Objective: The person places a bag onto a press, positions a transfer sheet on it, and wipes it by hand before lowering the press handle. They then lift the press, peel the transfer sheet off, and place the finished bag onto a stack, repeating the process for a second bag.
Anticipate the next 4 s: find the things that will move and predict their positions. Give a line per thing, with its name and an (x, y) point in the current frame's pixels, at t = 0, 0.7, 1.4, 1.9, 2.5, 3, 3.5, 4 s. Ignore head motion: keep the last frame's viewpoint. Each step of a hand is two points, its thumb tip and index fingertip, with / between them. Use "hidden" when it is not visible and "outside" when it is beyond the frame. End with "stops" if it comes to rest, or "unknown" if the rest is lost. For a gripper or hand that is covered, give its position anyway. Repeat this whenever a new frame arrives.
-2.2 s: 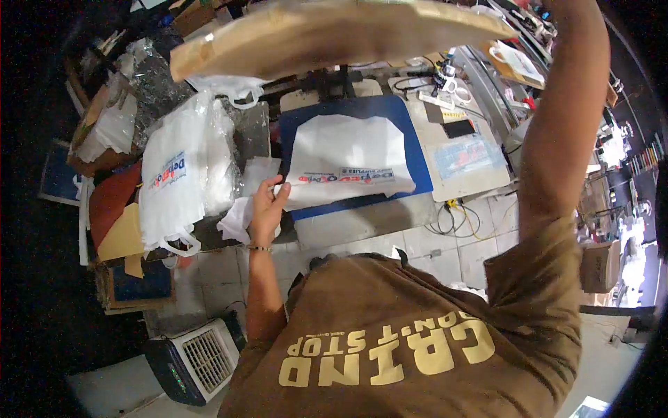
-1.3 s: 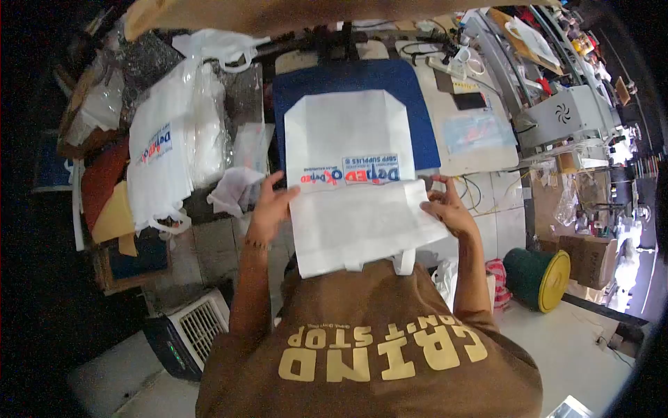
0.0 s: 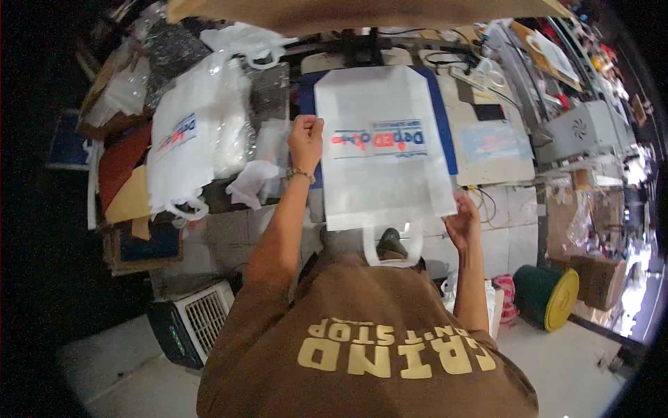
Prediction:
white printed tote bag: (381, 146) (418, 130) (446, 118) (337, 107) stops
crumpled white wiping cloth: (252, 183) (236, 156) (340, 116) (262, 157) (235, 142) stops
heat press upper platen with lever handle: (360, 10) (360, 10) (360, 10) (360, 10) (360, 10) outside (349, 6) (354, 3)
left hand: (317, 121)/(311, 118) (225, 159)/(218, 154) (359, 127)/(362, 121) (261, 154)/(258, 145) (249, 36)/(247, 36) outside outside outside
right hand: (456, 194)/(452, 182) (411, 208)/(412, 202) (399, 238)/(396, 235) (453, 257)/(449, 242) unknown

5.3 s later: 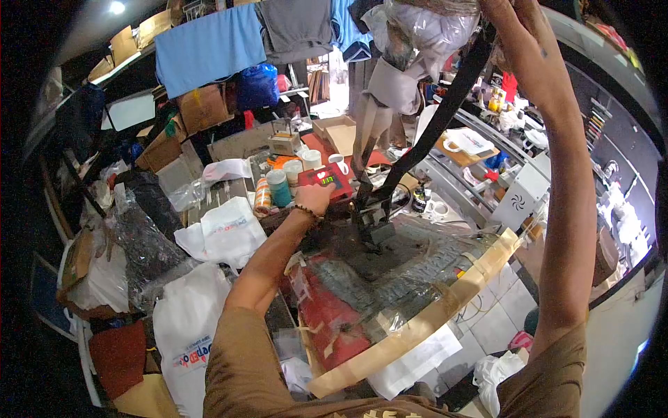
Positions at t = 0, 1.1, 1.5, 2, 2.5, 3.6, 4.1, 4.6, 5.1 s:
crumpled white wiping cloth: (295, 374) (295, 374) (295, 374) (295, 374) (295, 374) (295, 374) (294, 377) (438, 354) (411, 320)
heat press upper platen with lever handle: (399, 291) (400, 292) (401, 287) (403, 283) (400, 289) hidden (371, 240) stops

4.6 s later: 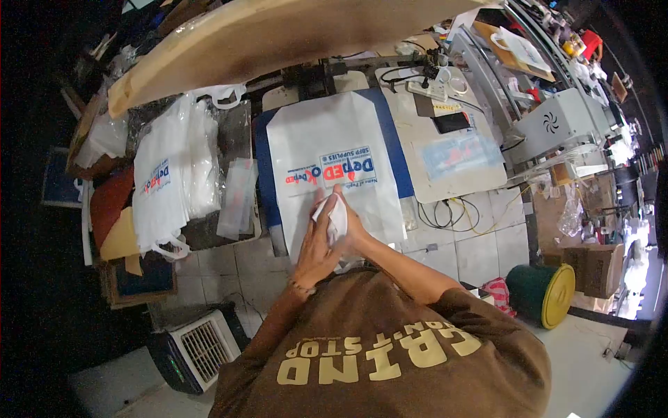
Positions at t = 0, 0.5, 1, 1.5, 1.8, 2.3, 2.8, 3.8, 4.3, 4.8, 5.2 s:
crumpled white wiping cloth: (333, 217) (360, 155) (385, 128) (361, 143) (355, 146) (344, 146) (325, 151) (375, 131) (287, 151) (236, 175) (231, 187)
left hand: (343, 227)/(331, 197) (338, 173)/(335, 163) (362, 151)/(365, 148) (324, 180)/(331, 175) (314, 184)/(319, 180) (328, 187)/(331, 184) (313, 183)/(311, 183) (371, 155)/(369, 153) (299, 162)/(297, 164) (240, 171)/(236, 169) (225, 184)/(219, 177)
right hand: (337, 182)/(318, 199) (381, 183)/(393, 158) (381, 190)/(388, 161) (379, 194)/(387, 162) stops

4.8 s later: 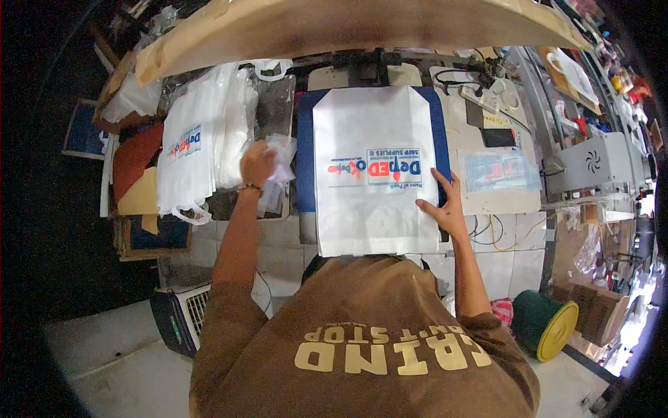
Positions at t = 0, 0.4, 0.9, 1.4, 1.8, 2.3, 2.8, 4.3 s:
crumpled white wiping cloth: (276, 159) (268, 178) stops
clear transfer sheet: (374, 168) (374, 168) (374, 168) (374, 168) (376, 171) (379, 170) (379, 171) (386, 182)
left hand: (277, 149)/(272, 146) (259, 159)/(253, 151) (285, 161)/(281, 151) (329, 157)/(325, 145) (343, 177)/(343, 176) (348, 187)/(348, 186) (337, 150)/(335, 137) (382, 228)/(388, 225)

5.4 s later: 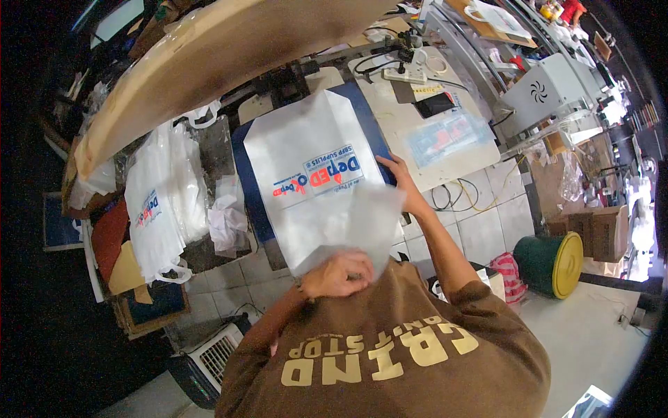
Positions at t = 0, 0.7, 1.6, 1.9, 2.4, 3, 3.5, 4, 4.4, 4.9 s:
white printed tote bag: (315, 180) (325, 188) (498, 338) (481, 329) (481, 329) (474, 305) stops
white printed tote bag: (153, 207) (153, 207) (153, 207) (153, 207) (153, 207) (153, 207) (153, 207) (145, 217) (149, 226) (200, 212)
left hand: (363, 278)/(364, 276) (267, 284)/(270, 285) (298, 271)/(298, 268) (310, 267)/(311, 262) (369, 266)/(375, 261) (372, 289)/(361, 287) (191, 234)/(179, 230) (162, 242)/(160, 240) (178, 252)/(176, 248) (184, 265)/(178, 269)
right hand: (372, 193)/(378, 156) (377, 202)/(389, 177) (466, 328)/(468, 340) (449, 320)/(449, 332) (445, 318)/(443, 322) (448, 319)/(445, 325) (403, 267)/(411, 276) (300, 295)/(315, 295) (185, 228)/(192, 230) (220, 220)/(218, 202)

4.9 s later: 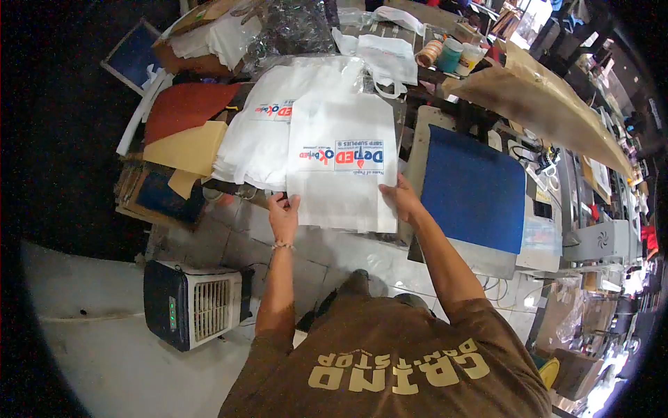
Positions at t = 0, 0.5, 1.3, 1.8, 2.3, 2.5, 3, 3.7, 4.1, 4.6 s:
white printed tote bag: (341, 160) (363, 165) (463, 207) (462, 200) (458, 199) (463, 199) hidden hidden hidden hidden
heat press upper platen with lever handle: (543, 110) (543, 110) (543, 110) (543, 110) (487, 85) (490, 87) (549, 232) (494, 216) (487, 214) (471, 204)
left hand: (297, 194)/(282, 192) (310, 195)/(303, 186) (431, 226)/(424, 215) (464, 224)/(463, 206) unknown
right hand: (378, 183)/(380, 167) (410, 198)/(413, 178) (518, 267)/(508, 253) (498, 261)/(504, 253) (493, 259)/(506, 251) (499, 262)/(510, 255) (588, 283)/(591, 280) (500, 292)/(499, 273) (497, 279)/(495, 267) (485, 276)/(490, 270)

